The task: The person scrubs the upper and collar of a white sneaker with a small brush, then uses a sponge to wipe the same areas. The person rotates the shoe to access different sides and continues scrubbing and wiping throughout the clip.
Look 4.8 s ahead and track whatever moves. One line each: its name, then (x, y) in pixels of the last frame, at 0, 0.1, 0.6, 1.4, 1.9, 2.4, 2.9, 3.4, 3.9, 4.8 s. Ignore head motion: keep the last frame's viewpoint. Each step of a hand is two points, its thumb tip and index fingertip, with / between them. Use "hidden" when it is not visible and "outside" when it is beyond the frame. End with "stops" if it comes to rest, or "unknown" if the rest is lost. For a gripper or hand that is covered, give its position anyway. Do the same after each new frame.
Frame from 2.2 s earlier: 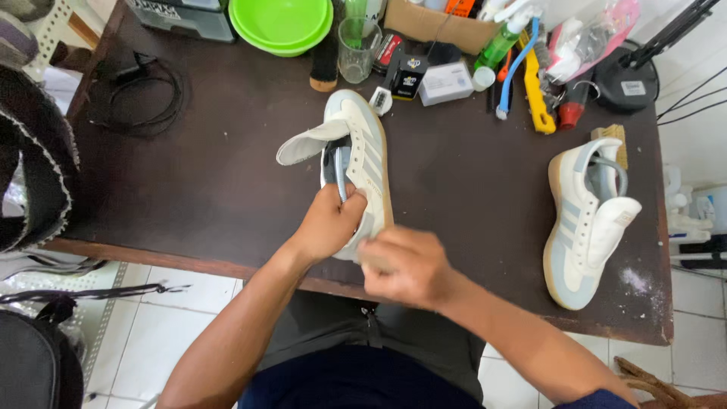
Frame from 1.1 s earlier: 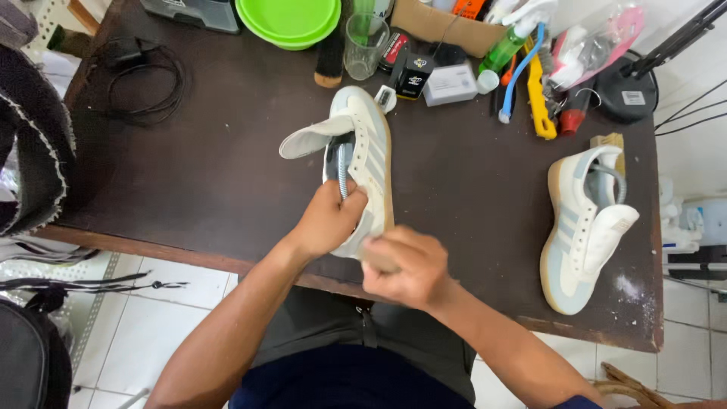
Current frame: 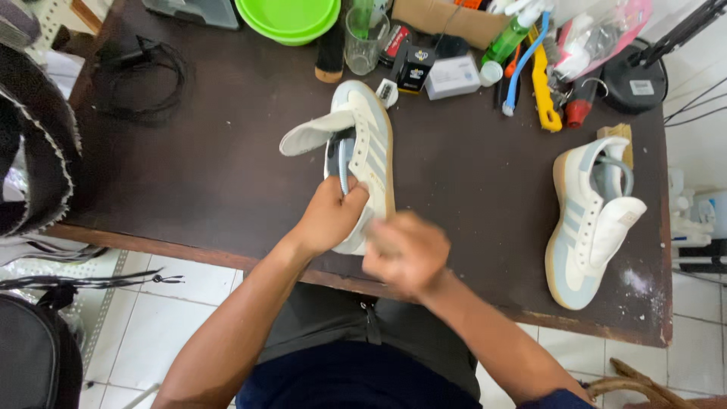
small tan cleaning sponge block: (383, 239) (379, 254) (382, 247) (397, 227) (386, 240) (383, 246) (384, 242) (389, 240) (387, 239) (398, 225)
right hand: (364, 246)/(374, 230) (358, 256)/(365, 245) (367, 254)/(373, 234) (381, 227)/(394, 217) (367, 248)/(378, 235) (359, 252)/(372, 236) (360, 248)/(375, 232) (371, 238)/(377, 230) (369, 243)/(375, 233) (379, 225)/(385, 210)

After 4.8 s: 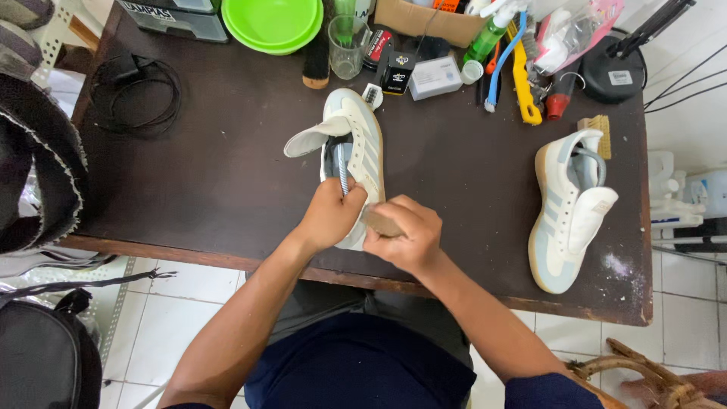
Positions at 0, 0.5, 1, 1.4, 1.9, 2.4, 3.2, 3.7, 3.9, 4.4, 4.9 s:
white sneaker with pale blue stripes: (352, 167) (352, 168) (353, 168) (352, 168) (354, 167) (353, 167) (356, 168) (378, 163) (394, 160) (396, 162) (386, 162)
small tan cleaning sponge block: (383, 224) (384, 233) (377, 250) (373, 240) (366, 287) (371, 286) (372, 290) (448, 236) (451, 233) (446, 218) (440, 224)
left hand: (358, 188)/(352, 210) (354, 187)/(350, 208) (352, 191)/(346, 210) (350, 189)/(344, 210) (351, 192)/(344, 212) (349, 192)/(345, 214) (354, 189)/(352, 210) (415, 193)/(407, 204) (436, 206)/(426, 219) (428, 204)/(419, 224) (421, 202)/(420, 216)
right hand: (366, 224)/(370, 211) (368, 232)/(374, 227) (357, 250)/(359, 243) (361, 240)/(364, 240) (367, 284)/(346, 246) (371, 284)/(354, 242) (370, 286)/(350, 259) (445, 237)/(451, 218) (445, 236)/(451, 217) (442, 213)/(441, 210) (432, 223)/(435, 220)

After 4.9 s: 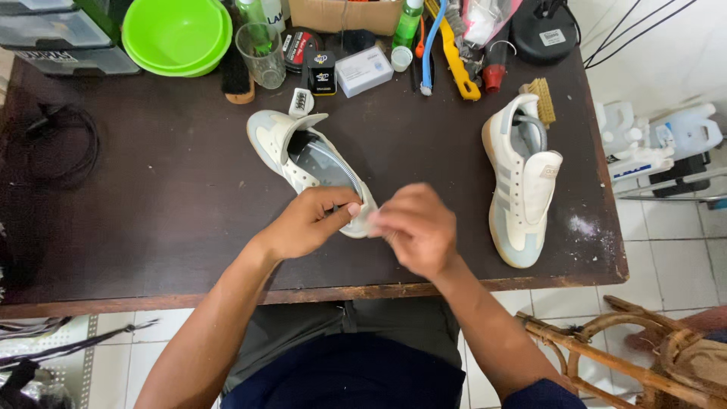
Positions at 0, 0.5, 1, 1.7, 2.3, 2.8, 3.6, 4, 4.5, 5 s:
small tan cleaning sponge block: (376, 224) (380, 204) (367, 212) (387, 186) (385, 188) (388, 188) (362, 241) (360, 238) (392, 200) (369, 248)
left hand: (356, 204)/(359, 219) (358, 200)/(350, 222) (358, 197)/(348, 222) (356, 198)/(347, 224) (355, 200)/(349, 225) (359, 199)/(355, 220) (359, 202)/(344, 225) (357, 204)/(349, 225) (354, 202)/(349, 226) (354, 231)/(362, 221)
right hand: (368, 225)/(370, 221) (383, 191)/(373, 204) (373, 203)/(369, 219) (400, 173)/(391, 181) (396, 177)/(391, 187) (399, 178)/(391, 187) (367, 231)/(364, 239) (366, 228)/(372, 239) (387, 199)/(390, 196) (378, 232)/(374, 225)

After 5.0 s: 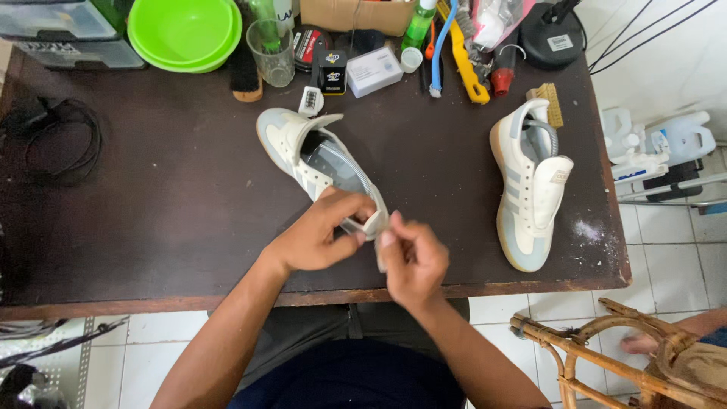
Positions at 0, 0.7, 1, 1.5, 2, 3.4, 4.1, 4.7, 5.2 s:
small tan cleaning sponge block: (383, 251) (382, 254) (388, 231) (399, 200) (390, 216) (403, 198) (392, 225) (404, 197) (398, 212)
left hand: (369, 234)/(378, 224) (384, 231)/(373, 227) (378, 212)/(378, 217) (378, 211)/(379, 217) (381, 212)/(380, 218) stops
right hand: (392, 234)/(388, 227) (387, 240)/(387, 235) (400, 228)/(399, 225) (409, 198)/(407, 208) (399, 214)/(399, 222) (408, 199)/(409, 205) (399, 219)/(398, 228) (412, 197)/(412, 202) (406, 211)/(407, 217)

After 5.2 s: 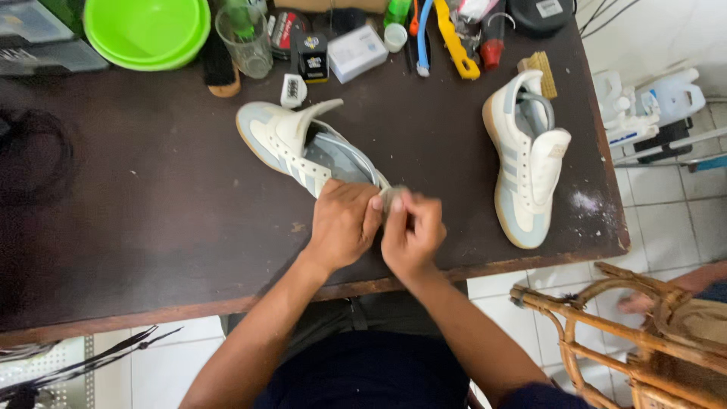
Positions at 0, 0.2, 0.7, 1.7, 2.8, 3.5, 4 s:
white sneaker with pale blue stripes: (311, 157) (310, 158) (312, 158) (325, 160) (296, 253) (283, 260) (298, 267)
small tan cleaning sponge block: (393, 201) (389, 216) (394, 195) (422, 212) (390, 205) (331, 160) (329, 157)
left hand: (379, 198)/(376, 208) (375, 198)/(375, 209) (378, 198)/(377, 209) (379, 197)/(379, 209) (317, 182)/(319, 180) (313, 223)/(333, 207) (327, 225)/(327, 189)
right hand: (401, 199)/(403, 205) (393, 209)/(395, 217) (405, 191)/(404, 200) (425, 205)/(432, 192) (393, 200)/(398, 178) (336, 157)/(331, 138) (338, 156)/(329, 136)

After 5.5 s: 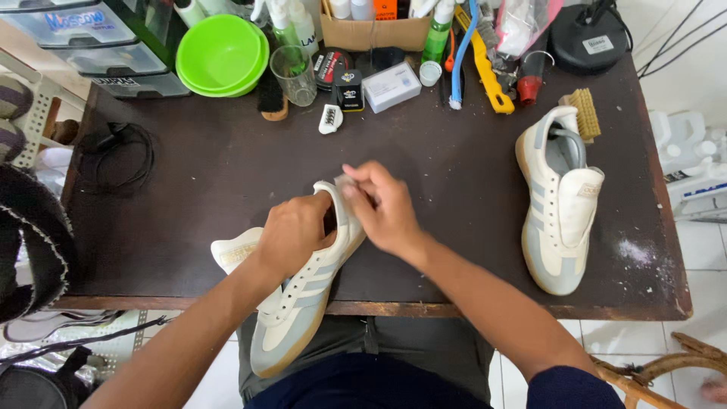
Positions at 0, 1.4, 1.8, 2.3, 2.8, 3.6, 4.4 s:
small tan cleaning sponge block: (345, 190) (354, 228) (354, 202) (353, 214) (367, 221) (359, 203) (346, 184)
left hand: (340, 226)/(323, 221) (339, 235)/(324, 223) (332, 231)/(318, 223) (340, 233)/(318, 223) (348, 243)/(332, 228) stops
right hand: (350, 192)/(347, 178) (349, 217)/(346, 210) (356, 198)/(350, 188) (353, 201)/(349, 197) (365, 210)/(360, 206) (362, 198)/(355, 188) (353, 180)/(346, 168)

